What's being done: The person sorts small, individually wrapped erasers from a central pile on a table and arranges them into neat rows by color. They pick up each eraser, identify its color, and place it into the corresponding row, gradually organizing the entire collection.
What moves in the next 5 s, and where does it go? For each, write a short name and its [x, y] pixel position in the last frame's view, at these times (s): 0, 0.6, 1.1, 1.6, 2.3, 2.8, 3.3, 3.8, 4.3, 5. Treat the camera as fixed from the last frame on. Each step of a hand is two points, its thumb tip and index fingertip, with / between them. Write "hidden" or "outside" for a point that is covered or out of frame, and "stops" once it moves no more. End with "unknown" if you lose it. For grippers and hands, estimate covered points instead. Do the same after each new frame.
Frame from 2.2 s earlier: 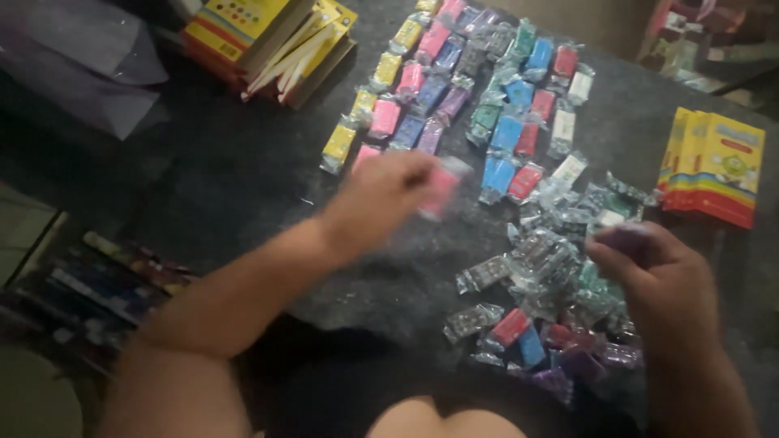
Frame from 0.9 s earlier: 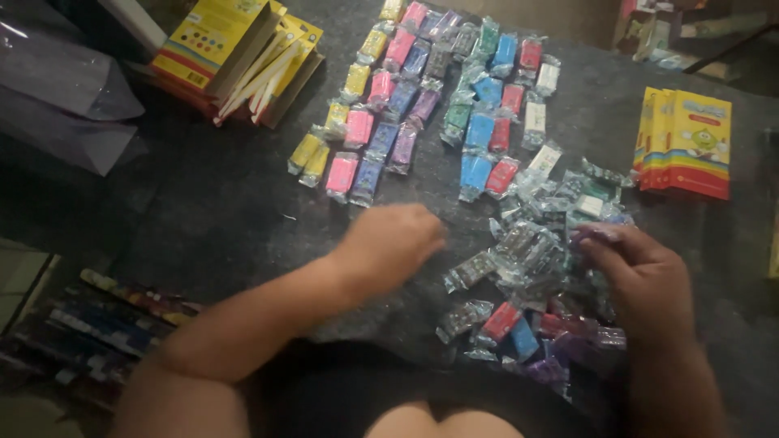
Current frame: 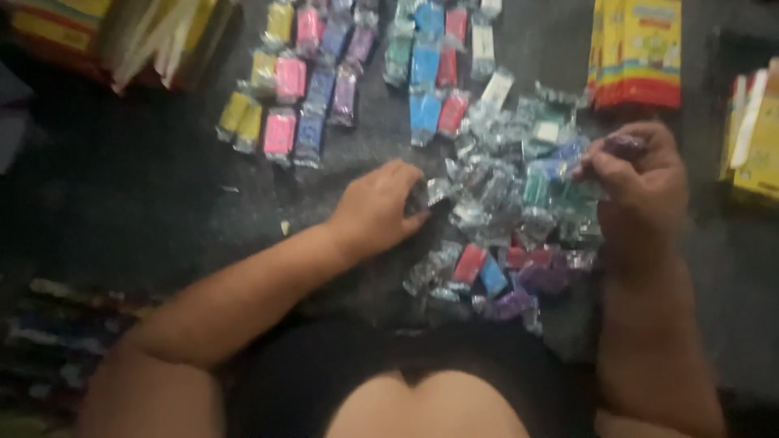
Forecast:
dark blue wrapped eraser: hidden hidden [491, 191] [468, 197] [358, 158] outside outside outside stops
dark blue wrapped eraser: hidden hidden hidden hidden [579, 151] [577, 151] [581, 143] outside outside outside
dark brown wrapped eraser: [428, 195] [426, 183] [423, 179] [419, 179] stops
left hand: [424, 213]/[419, 182] [425, 198]/[412, 186] [412, 190]/[405, 171] [451, 215]/[443, 196] [363, 151]/[367, 141] outside outside outside outside [359, 23]/[366, 24]
right hand: [595, 159]/[602, 152] [539, 187]/[547, 167] [503, 198]/[502, 168] [451, 210]/[461, 186] [563, 163]/[577, 134] [586, 151]/[591, 139] [597, 145]/[593, 128] outside outside outside

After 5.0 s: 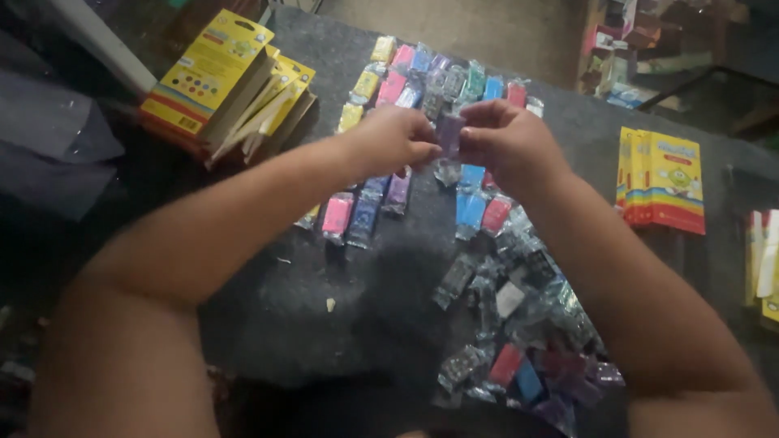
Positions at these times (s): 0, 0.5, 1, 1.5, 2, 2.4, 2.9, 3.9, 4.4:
purple wrapped eraser: [449, 134] [469, 209] [454, 143] [417, 132] [425, 104] stops
dark brown wrapped eraser: [430, 110] [430, 110] [430, 110] [430, 110] [453, 123] [478, 137] [448, 249] [431, 258] [433, 264]
left hand: [434, 150]/[437, 148] [425, 282]/[426, 271] [428, 289]/[423, 268] [419, 289]/[420, 270] [422, 290]/[412, 278] [423, 288]/[419, 276] [426, 290]/[414, 285] [420, 282]/[415, 262] [424, 283]/[405, 286]
right hand: [456, 133]/[461, 111] [481, 226]/[475, 204] [456, 164]/[460, 157] [417, 154]/[418, 152] [426, 104]/[434, 103] [480, 110]/[489, 110] [458, 215]/[458, 212] [569, 164]/[575, 164] [581, 233]/[560, 211]

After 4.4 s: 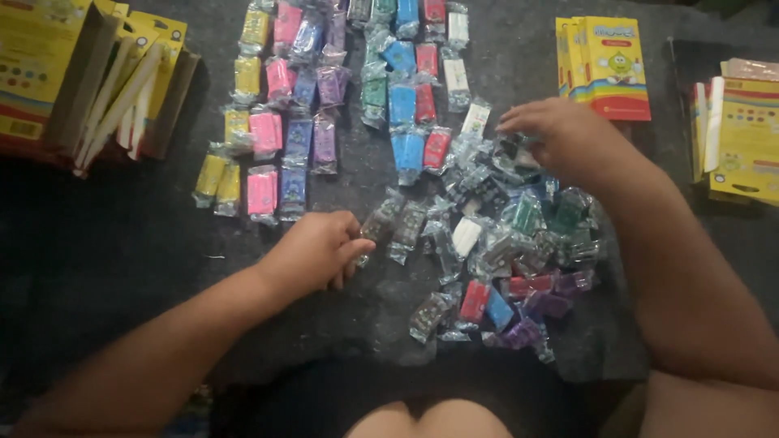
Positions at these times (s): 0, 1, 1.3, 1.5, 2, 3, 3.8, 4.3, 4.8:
black wrapped eraser: hidden [495, 164] [466, 57] [436, 7] outside [358, 74] [355, 86] [356, 93] [356, 93]
left hand: [373, 245]/[354, 254] [376, 249]/[358, 247] [379, 249]/[357, 247] [379, 250]/[360, 247] [379, 253]/[362, 253] [378, 251]/[359, 247] [378, 253]/[359, 249] [379, 253]/[359, 247] [372, 247]/[362, 232]
right hand: [525, 152]/[500, 134] [478, 187]/[489, 184] [448, 81]/[461, 97] [416, 43]/[423, 48] [361, 13]/[375, 9] [350, 65]/[364, 40] [359, 70]/[359, 73] [384, 25]/[395, 14] [471, 152]/[466, 136]

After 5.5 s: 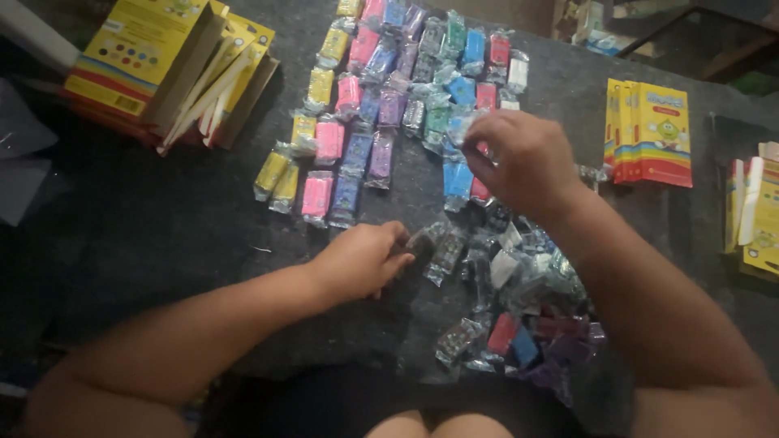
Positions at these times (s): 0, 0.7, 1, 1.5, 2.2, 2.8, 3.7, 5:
black wrapped eraser: [469, 136] [431, 35] [433, 30] [433, 30] [433, 30] [433, 30] [433, 30] hidden
black wrapped eraser: hidden hidden hidden [525, 191] [508, 118] [426, 61] [424, 68] [424, 68]
black wrapped eraser: hidden hidden hidden hidden hidden hidden [577, 164] [462, 91]
left hand: [412, 262]/[404, 247] [408, 261]/[398, 248] [407, 261]/[397, 244] [409, 254]/[397, 248] [410, 257]/[394, 254] [405, 259]/[389, 250] [407, 258]/[396, 254] [406, 261]/[388, 257]
right hand: [464, 152]/[468, 141] [441, 29]/[445, 38] [454, 20]/[453, 30] [538, 200]/[546, 186] [523, 127]/[520, 121] [453, 46]/[458, 73] [588, 170]/[583, 157] [454, 113]/[471, 115]

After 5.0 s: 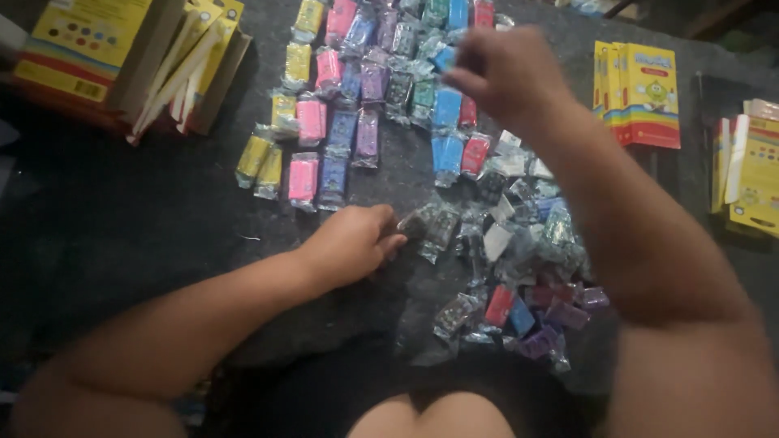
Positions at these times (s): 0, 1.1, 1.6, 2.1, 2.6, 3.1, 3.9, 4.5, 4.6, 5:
dark brown wrapped eraser: [416, 225] [426, 223] [427, 213] [419, 222] stops
dark brown wrapped eraser: [439, 231] [439, 231] [439, 231] [439, 231] [439, 231] [439, 231] [439, 231] [439, 231] [439, 231] [455, 219]
black wrapped eraser: [492, 186] [486, 204] [451, 219] [452, 217] [437, 167] [396, 143] stops
left hand: [402, 241]/[383, 238] [406, 231]/[407, 246] [405, 231]/[413, 240] [402, 242]/[405, 255] [401, 251]/[400, 260] [402, 252]/[386, 271] [402, 251]/[393, 266] stops
right hand: [442, 85]/[459, 86] [503, 190]/[506, 201] [463, 207]/[464, 211] [466, 202]/[468, 206] [445, 159]/[444, 162] [396, 127]/[411, 128] [468, 244]/[479, 233] [496, 202]/[490, 196] [482, 209]/[459, 199] [457, 232]/[460, 231]

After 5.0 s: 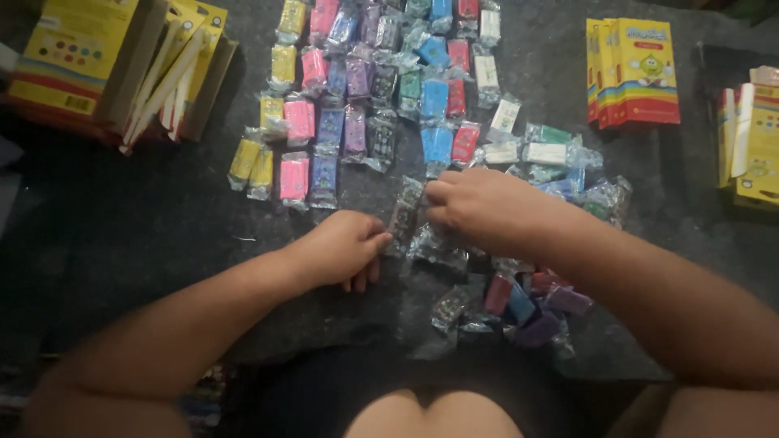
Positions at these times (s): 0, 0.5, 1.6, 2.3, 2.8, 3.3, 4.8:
dark brown wrapped eraser: [403, 215] [402, 211] [408, 188] [525, 72] [525, 55] stops
dark brown wrapped eraser: [438, 209] [530, 23] [515, 12] stops
white wrapped eraser: [504, 116] [504, 116] [504, 116] [504, 116] [502, 108] [486, 18] [492, 12]
left hand: [391, 242]/[387, 261] [389, 239]/[373, 259] [392, 220]/[400, 227] [396, 237]/[399, 238] [398, 242]/[398, 237] [397, 246]/[395, 243] [399, 245]/[396, 246]
right hand: [443, 223]/[446, 222] [508, 63]/[525, 50] [438, 180]/[432, 171] [524, 60]/[539, 51] [487, 121]/[513, 104] [480, 18]/[509, 17] [543, 158]/[547, 143]

